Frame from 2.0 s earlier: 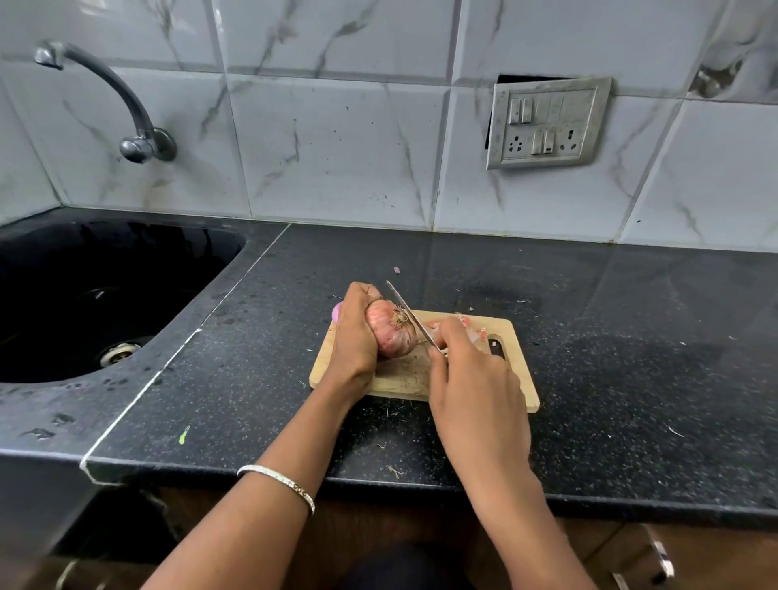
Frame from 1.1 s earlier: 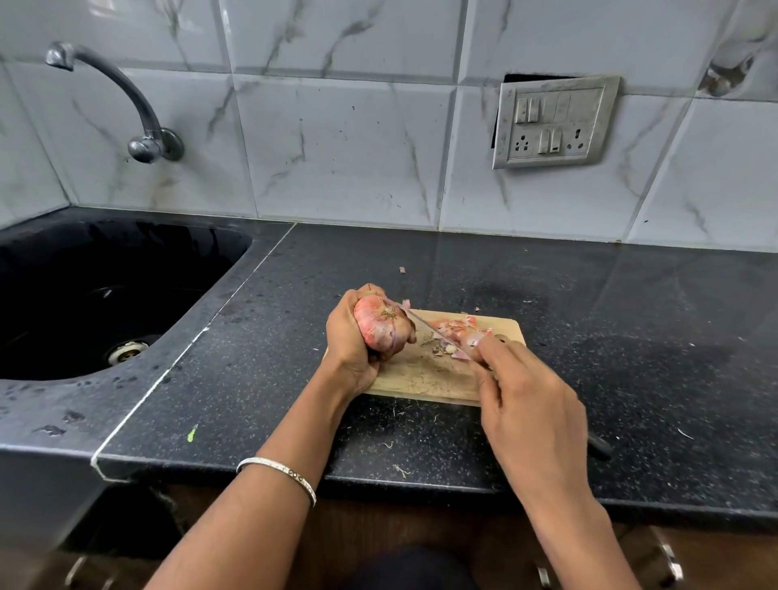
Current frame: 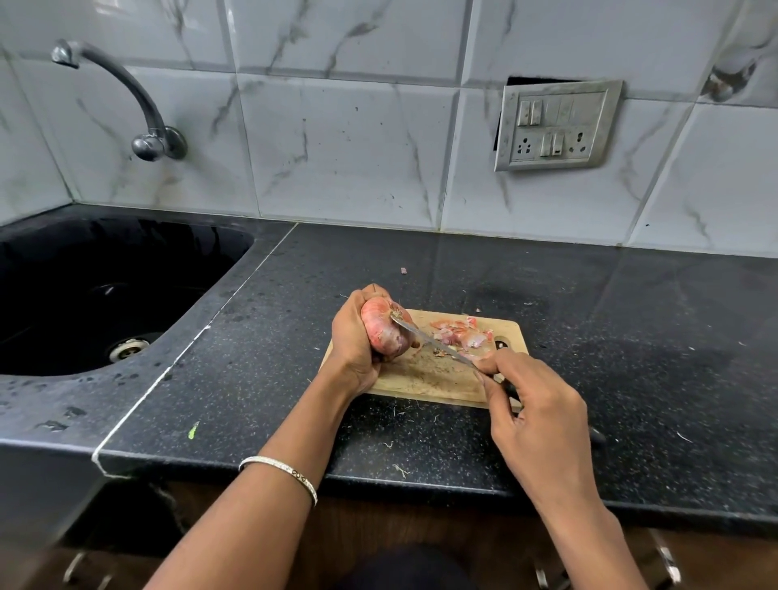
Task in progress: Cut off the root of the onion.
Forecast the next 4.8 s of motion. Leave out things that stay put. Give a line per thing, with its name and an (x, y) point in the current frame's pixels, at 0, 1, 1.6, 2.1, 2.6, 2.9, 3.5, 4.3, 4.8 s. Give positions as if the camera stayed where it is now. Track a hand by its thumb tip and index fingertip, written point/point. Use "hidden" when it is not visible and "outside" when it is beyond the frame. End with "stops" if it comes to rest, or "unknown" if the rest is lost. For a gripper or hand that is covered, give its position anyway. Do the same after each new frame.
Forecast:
black-handled knife: (484, 372) (482, 373) (486, 374) (486, 374) (487, 374) (489, 372) (499, 370) (490, 371) (507, 374)
right hand: (488, 385)/(482, 370) (478, 380)/(477, 373) (483, 382)/(484, 374) (488, 384)/(489, 374) (489, 385)/(489, 376) (489, 381)/(489, 375) (502, 380)/(492, 368) (495, 379)/(484, 367) (506, 383)/(493, 368)

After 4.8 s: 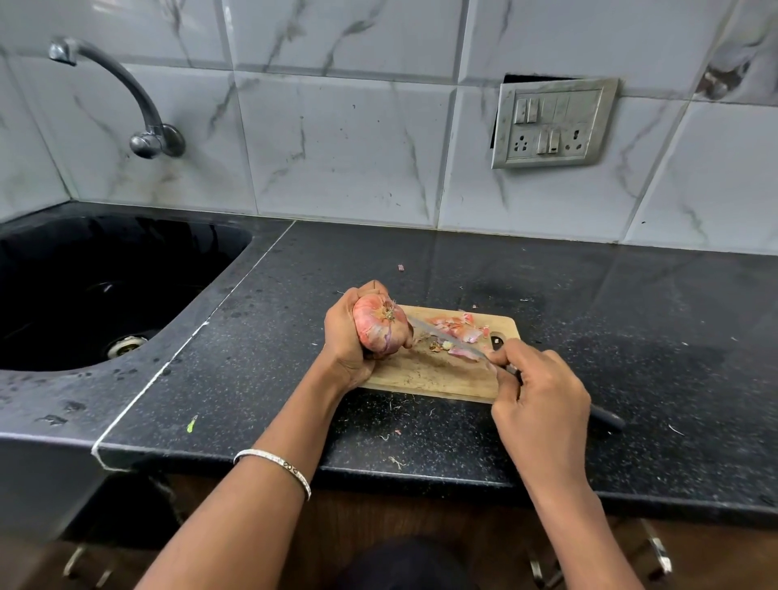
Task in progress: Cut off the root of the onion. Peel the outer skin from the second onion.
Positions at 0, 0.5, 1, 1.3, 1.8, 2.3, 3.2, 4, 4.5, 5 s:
large red onion: (381, 322) (384, 324) (388, 321) (400, 316) (413, 308) (437, 298) (412, 304) (420, 307) stops
black-handled knife: (501, 367) (492, 364) (523, 358) (515, 327) hidden hidden (548, 382) stops
left hand: (372, 296)/(386, 309) (376, 296)/(390, 313) (385, 288)/(400, 303) (385, 273)/(421, 305) (407, 278)/(414, 296) (414, 298)/(426, 293) (445, 320)/(422, 274) (436, 328)/(421, 283) (424, 339)/(418, 285) (435, 333)/(421, 285)
right hand: (501, 377)/(488, 362) (496, 373)/(482, 358) (513, 354)/(512, 345) (529, 342)/(530, 335) (417, 293)/(424, 268) (451, 291)/(436, 299) (429, 308)/(437, 305) (468, 299)/(462, 304) (427, 322)/(432, 298) (440, 314)/(445, 312)

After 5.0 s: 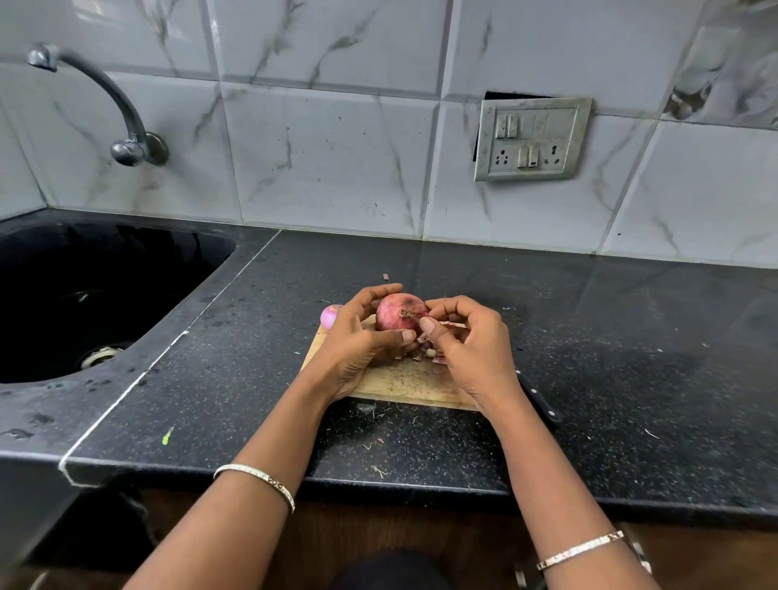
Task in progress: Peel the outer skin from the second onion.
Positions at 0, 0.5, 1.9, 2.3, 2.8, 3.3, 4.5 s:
left hand: (418, 340)/(405, 293) (412, 330)/(404, 297) (388, 301)/(392, 295) (385, 297)/(379, 291) (376, 288)/(393, 291) (375, 286)/(399, 294) (386, 284)/(413, 310)
right hand: (423, 322)/(428, 320) (425, 319)/(432, 310) (412, 330)/(413, 324) (398, 351)/(398, 340) (439, 327)/(442, 305) (398, 333)/(418, 323) (419, 323)/(422, 319)

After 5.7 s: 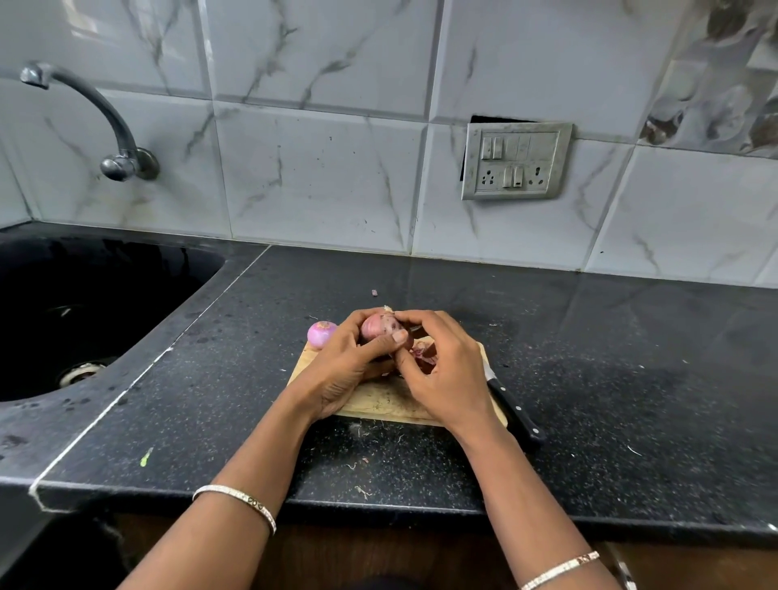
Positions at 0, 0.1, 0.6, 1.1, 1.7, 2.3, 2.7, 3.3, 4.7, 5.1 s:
large red onion: (383, 330) (386, 328) (398, 328) (392, 332) (396, 336) (395, 322) (394, 326) (398, 338) (386, 333) (381, 332)
left hand: (404, 335)/(395, 317) (398, 333)/(388, 314) (409, 342)/(396, 311) (404, 357)/(399, 318) (407, 362)/(399, 317) (395, 328)/(397, 318) (380, 312)/(392, 314) (415, 352)/(401, 319) (387, 332)/(392, 322) (399, 332)/(397, 326)
right hand: (399, 344)/(398, 315) (400, 339)/(402, 313) (407, 324)/(419, 316) (406, 335)/(417, 325) (414, 332)/(419, 331) (401, 343)/(416, 309) (418, 324)/(414, 303) (436, 325)/(423, 319) (440, 320)/(440, 317) (452, 316)/(451, 314)

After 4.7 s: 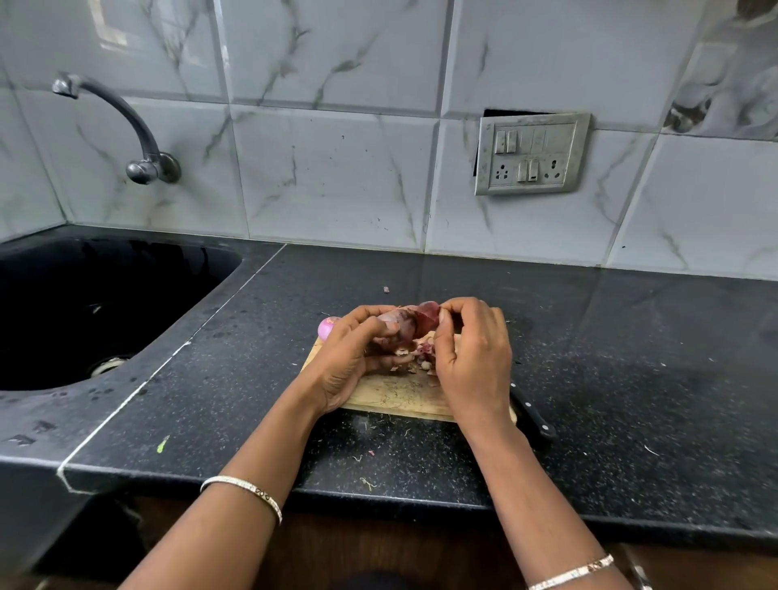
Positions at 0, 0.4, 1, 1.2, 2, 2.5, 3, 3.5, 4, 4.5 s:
large piece of onion skin: (425, 317) (434, 316) (424, 332) (419, 337) (457, 318) (472, 323) (491, 329) stops
left hand: (395, 327)/(400, 317) (405, 327)/(405, 322) (379, 294)/(408, 321) (375, 292)/(404, 321) (383, 307)/(404, 331) (408, 325)/(400, 311) (411, 361)/(407, 302) (417, 360)/(402, 305) (431, 366)/(403, 308) (419, 361)/(392, 309)
right hand: (448, 315)/(447, 312) (459, 310)/(458, 309) (429, 320)/(444, 306) (423, 339)/(419, 339) (455, 313)/(451, 337) (426, 338)/(424, 311) (402, 331)/(412, 304) (414, 331)/(421, 306) (426, 336)/(420, 317) (420, 334)/(422, 315)

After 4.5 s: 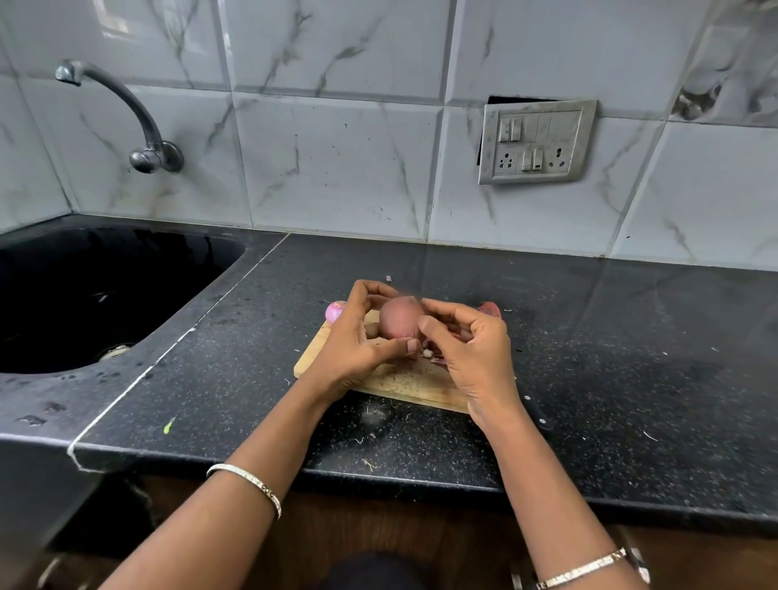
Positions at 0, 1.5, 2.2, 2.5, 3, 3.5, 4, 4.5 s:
large red onion: (402, 319) (392, 326) (397, 334) (398, 332) (404, 336) (405, 333) stops
left hand: (420, 346)/(394, 296) (411, 344)/(382, 302) (406, 361)/(413, 308) (421, 359)/(404, 310) (430, 365)/(411, 311) (428, 368)/(413, 304) (429, 358)/(403, 300) (436, 366)/(396, 304)
right hand: (422, 320)/(423, 301) (421, 328)/(418, 328) (430, 325)/(427, 325) (429, 318)/(426, 314) (437, 316)/(432, 319) (450, 309)/(444, 313) (444, 317)/(441, 303) (433, 322)/(426, 309)

